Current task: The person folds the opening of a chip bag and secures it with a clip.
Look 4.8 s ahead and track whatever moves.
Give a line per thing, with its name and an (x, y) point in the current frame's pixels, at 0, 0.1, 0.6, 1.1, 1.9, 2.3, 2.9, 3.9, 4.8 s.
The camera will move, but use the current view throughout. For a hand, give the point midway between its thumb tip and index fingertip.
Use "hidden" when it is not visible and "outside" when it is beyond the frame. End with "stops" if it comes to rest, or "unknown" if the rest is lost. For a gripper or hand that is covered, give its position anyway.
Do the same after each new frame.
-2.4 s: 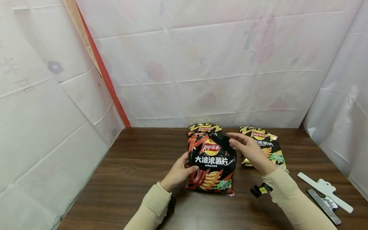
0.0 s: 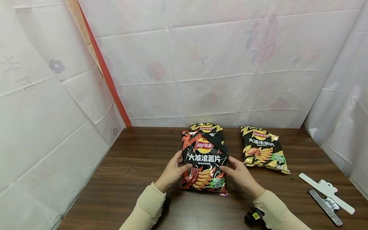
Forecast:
red and black chip bag with a black clip: (204, 162) (203, 161) (196, 161) (189, 160) (177, 157) (172, 155) (167, 150) (164, 145) (165, 142)
left hand: (186, 158) (185, 158) (177, 159) (169, 161) (157, 158) (153, 156) (147, 152) (145, 146) (144, 143)
right hand: (215, 163) (214, 162) (206, 162) (198, 160) (185, 157) (181, 154) (178, 148) (175, 142) (172, 141)

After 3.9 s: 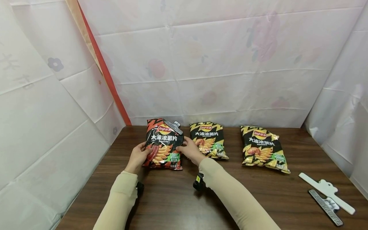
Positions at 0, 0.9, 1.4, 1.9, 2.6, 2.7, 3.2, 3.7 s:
left hand: (145, 146) (144, 142) (144, 141) (143, 141) (144, 139) (144, 138) (151, 133) (166, 134)
right hand: (175, 142) (171, 141) (172, 141) (171, 141) (172, 140) (173, 140) (181, 135) (196, 132)

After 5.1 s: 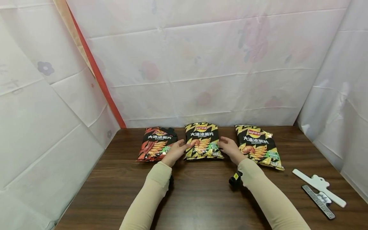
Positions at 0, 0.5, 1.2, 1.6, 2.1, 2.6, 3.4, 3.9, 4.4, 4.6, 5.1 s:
yellow and black chip bag: (202, 141) (203, 140) (203, 140) (203, 141) (204, 142) (204, 144) (205, 148) (205, 152) (205, 155) (205, 156) (206, 159)
left hand: (183, 142) (184, 142) (183, 143) (183, 144) (183, 145) (183, 146) (184, 149) (184, 152) (187, 156) stops
right hand: (215, 140) (214, 140) (215, 140) (216, 140) (216, 141) (216, 143) (218, 148) (218, 151) (218, 153) (220, 154) (220, 159)

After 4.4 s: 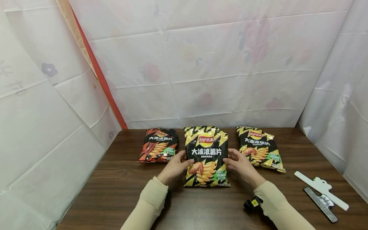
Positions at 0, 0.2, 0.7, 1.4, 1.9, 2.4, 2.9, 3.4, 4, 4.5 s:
left hand: (188, 157) (188, 158) (187, 159) (186, 161) (187, 161) (187, 163) (186, 162) (183, 155) (178, 141) (182, 128)
right hand: (219, 155) (221, 156) (221, 160) (223, 159) (226, 145) (224, 143) stops

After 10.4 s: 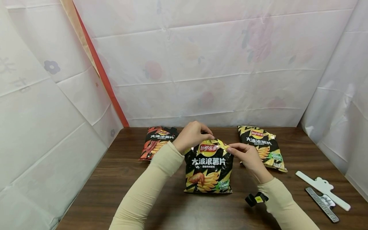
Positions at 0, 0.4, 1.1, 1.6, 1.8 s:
right hand: (223, 148) (222, 149) (223, 149) (228, 147) (233, 148)

